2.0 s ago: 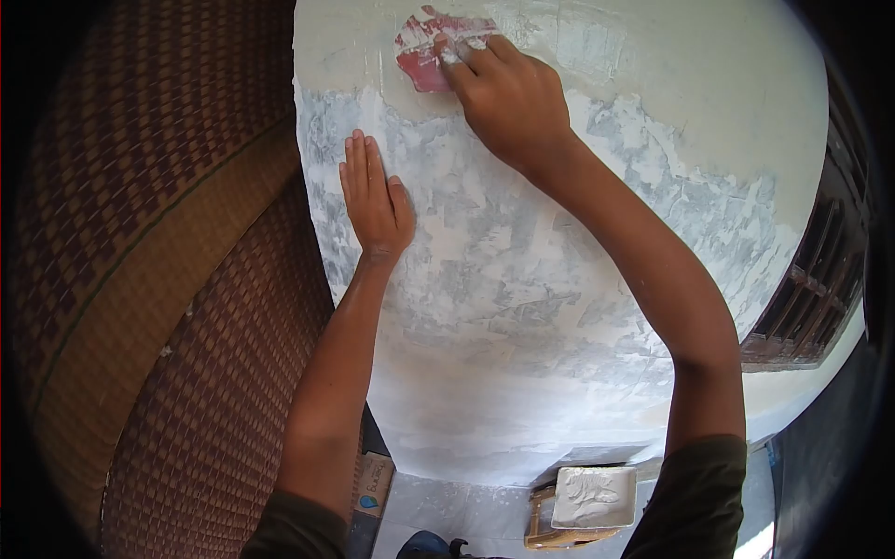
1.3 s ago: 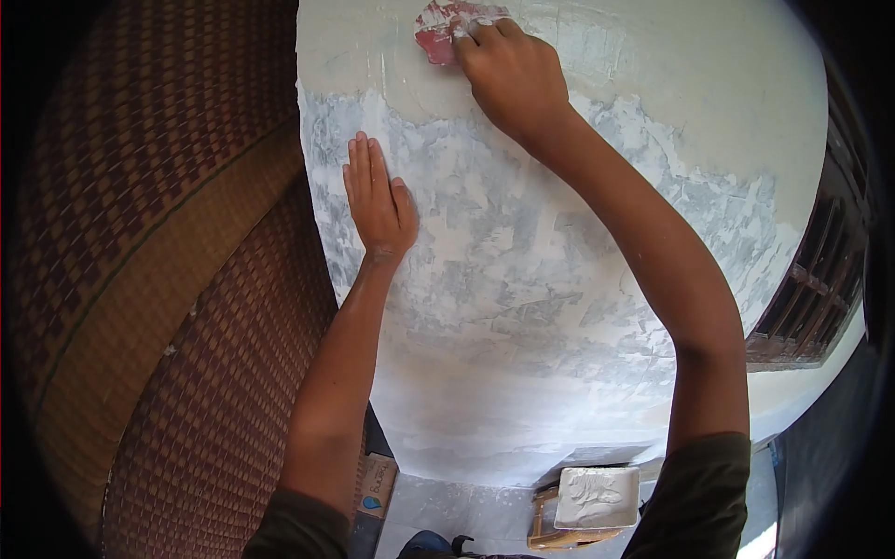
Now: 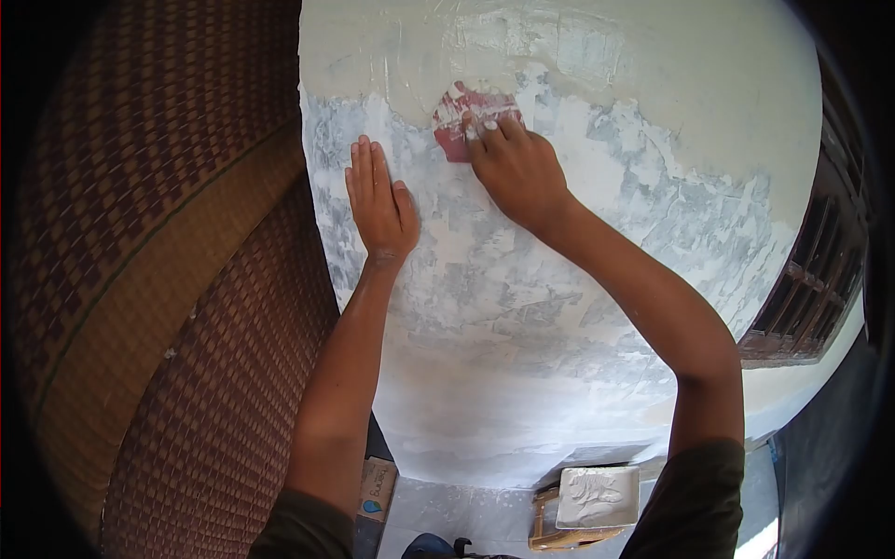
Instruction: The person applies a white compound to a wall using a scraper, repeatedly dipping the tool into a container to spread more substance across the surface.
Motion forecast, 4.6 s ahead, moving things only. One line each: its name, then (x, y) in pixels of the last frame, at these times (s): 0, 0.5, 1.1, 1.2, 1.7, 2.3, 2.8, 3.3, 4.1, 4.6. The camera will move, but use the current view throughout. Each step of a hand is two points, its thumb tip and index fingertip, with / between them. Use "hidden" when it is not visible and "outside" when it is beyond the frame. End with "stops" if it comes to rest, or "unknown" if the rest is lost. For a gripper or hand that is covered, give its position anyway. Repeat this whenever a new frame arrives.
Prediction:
red plastic scraper: (473, 120) (474, 63) (488, 97) (463, 161) (440, 152) (424, 164) (457, 154) (431, 119) (476, 261) (583, 344)
right hand: (492, 158)/(480, 136) (492, 109)/(486, 102) (505, 138)/(499, 129) (486, 180)/(479, 170) (462, 176)/(442, 154) (451, 176)/(441, 163) (478, 179)/(470, 170) (453, 151)/(452, 148) (504, 295)/(489, 275) (580, 363)/(567, 360)

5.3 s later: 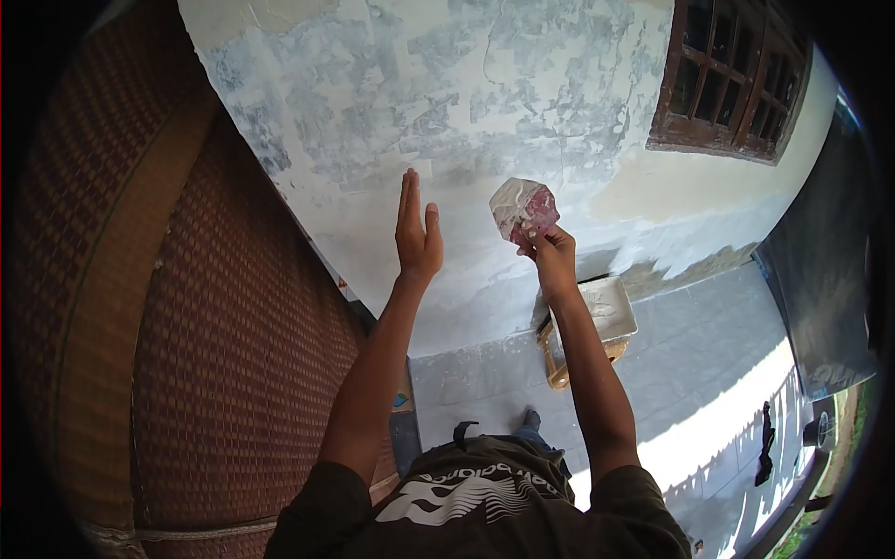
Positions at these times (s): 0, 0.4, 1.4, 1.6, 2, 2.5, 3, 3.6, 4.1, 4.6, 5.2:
red plastic scraper: (524, 212) (574, 215) (610, 301) (607, 320) (605, 339) (622, 331) (616, 376) (611, 337) (607, 334) (595, 329) (595, 313)
left hand: (430, 203)/(414, 172) (505, 201)/(493, 170) (577, 277)/(568, 263) (573, 298)/(565, 287) (573, 323)/(566, 316) (575, 328)/(568, 319) (577, 333)/(571, 323) unknown
right hand: (527, 229)/(519, 221) (577, 226)/(569, 221) (611, 310)/(609, 311) (611, 329)/(609, 328) (607, 347)/(599, 345) (620, 338)/(617, 341) (618, 380)/(617, 382) (618, 332)/(615, 332) (615, 329)/(612, 330) (604, 326)/(600, 326) (595, 314)/(594, 317)

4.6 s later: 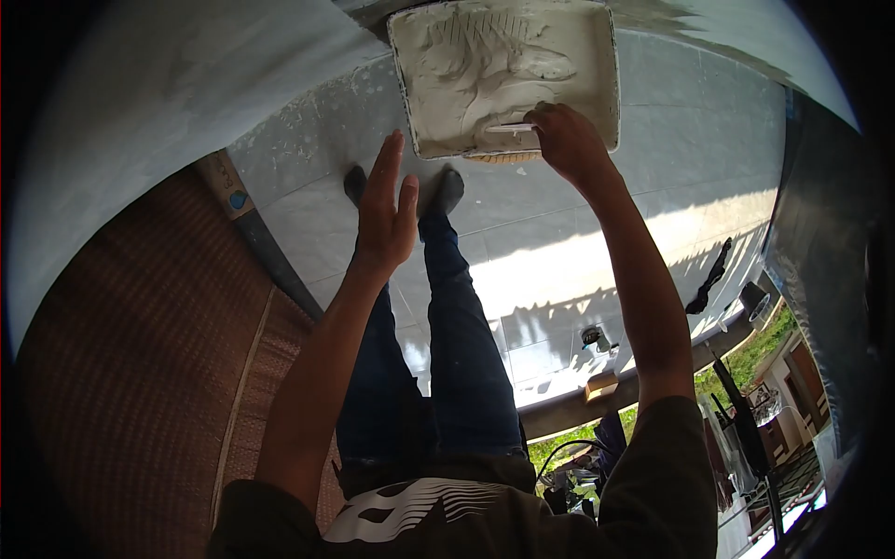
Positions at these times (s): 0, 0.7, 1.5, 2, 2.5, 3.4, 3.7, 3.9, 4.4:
red plastic scraper: (515, 127) (524, 71) (482, 36) (505, 35) (500, 78) (472, 33) (445, 37) (439, 33) (504, 106)
right hand: (541, 128)/(530, 122) (524, 75)/(521, 78) (479, 42)/(481, 37) (502, 39)/(502, 36) (503, 81)/(502, 91) (468, 44)/(471, 37) (447, 45)/(444, 38) (449, 46)/(442, 40) (520, 124)/(502, 103)

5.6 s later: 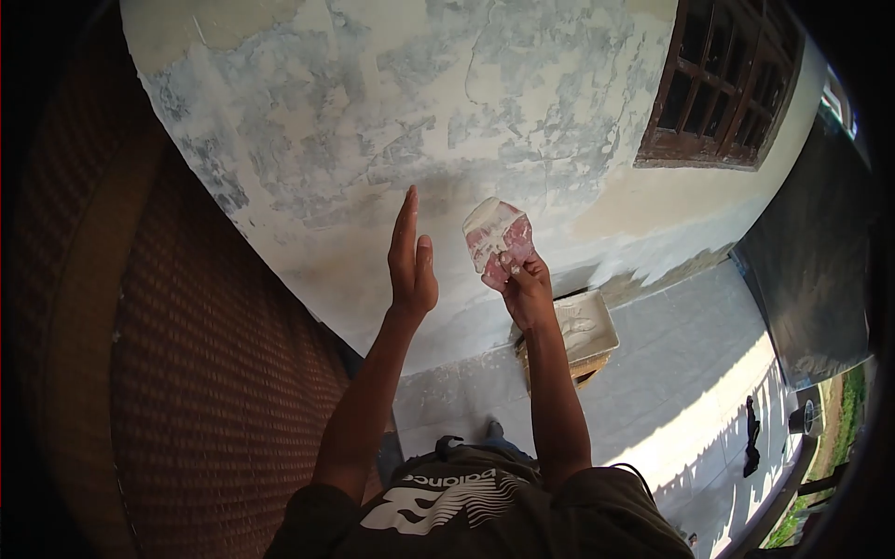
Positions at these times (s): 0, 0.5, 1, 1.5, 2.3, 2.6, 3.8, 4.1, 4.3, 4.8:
red plastic scraper: (499, 242) (454, 199) (413, 70) outside outside (314, 38) (306, 39) (304, 11) (311, 56) (302, 63)
left hand: (423, 238)/(413, 194) (369, 200)/(352, 154) (310, 109)/(294, 70) (273, 68)/(238, 47) (271, 74)/(243, 50) unknown
right hand: (505, 256)/(500, 239) (463, 212)/(456, 194) (416, 92)/(414, 73) outside (318, 4)/outside (330, 59)/(307, 42) (328, 57)/(298, 36) (321, 34)/(302, 16) (331, 71)/(303, 51) (322, 75)/(301, 57)

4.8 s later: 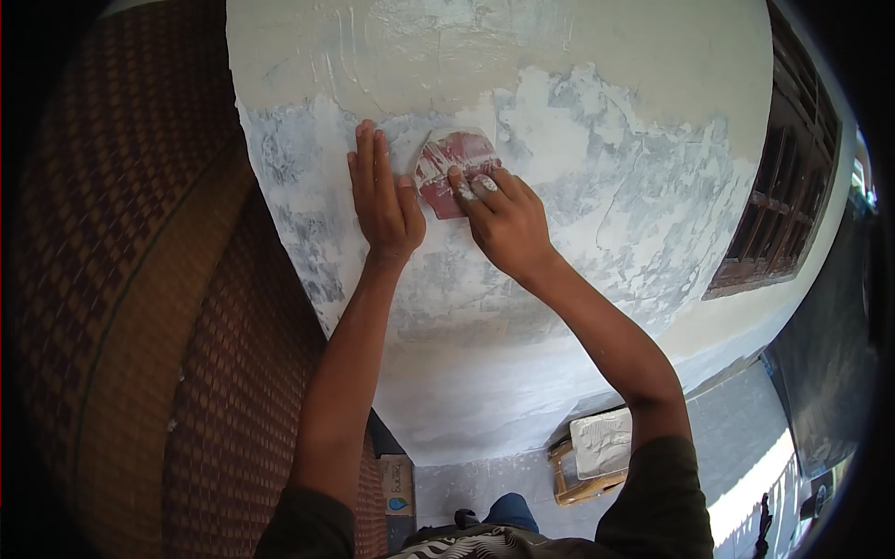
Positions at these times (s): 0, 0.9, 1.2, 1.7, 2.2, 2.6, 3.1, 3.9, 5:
red plastic scraper: (456, 172) (479, 81) (489, 118) (507, 128) (491, 142) (486, 162) (471, 134) (494, 75) (491, 39)
right hand: (475, 194)/(458, 166) (496, 114)/(474, 82) (506, 152)/(485, 118) (521, 165)/(501, 128) (509, 175)/(485, 141) (501, 193)/(481, 165) (488, 165)/(467, 134) (511, 107)/(489, 71) (514, 79)/(490, 39)

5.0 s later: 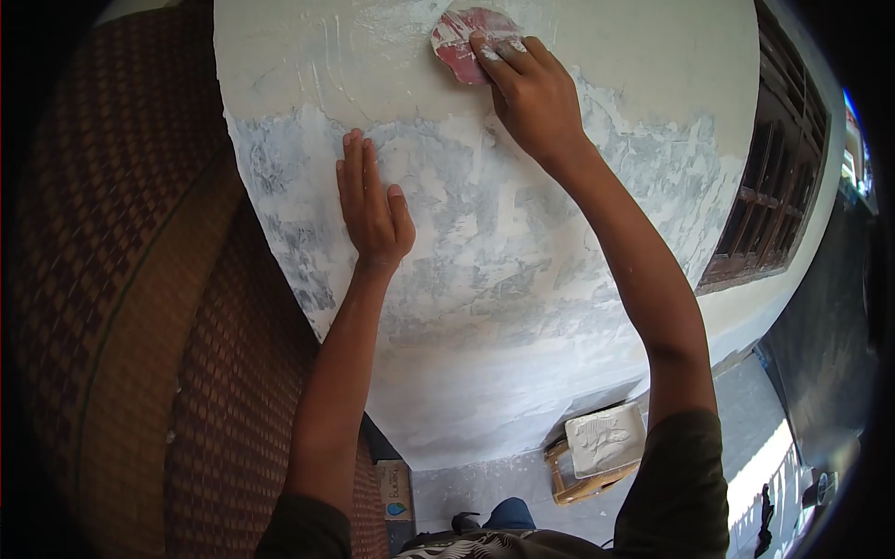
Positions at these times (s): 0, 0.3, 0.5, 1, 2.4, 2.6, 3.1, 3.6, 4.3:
red plastic scraper: (475, 45) (474, 123) (468, 191) (452, 80) (451, 175) (431, 87) (446, 109) (432, 180) (449, 123)
right hand: (498, 84)/(474, 45) (496, 154)/(476, 125) (492, 216)/(469, 184) (473, 113)/(457, 83) (479, 196)/(456, 162) (455, 121)/(436, 90) (471, 142)/(433, 108) (457, 210)/(423, 175) (477, 156)/(445, 120)

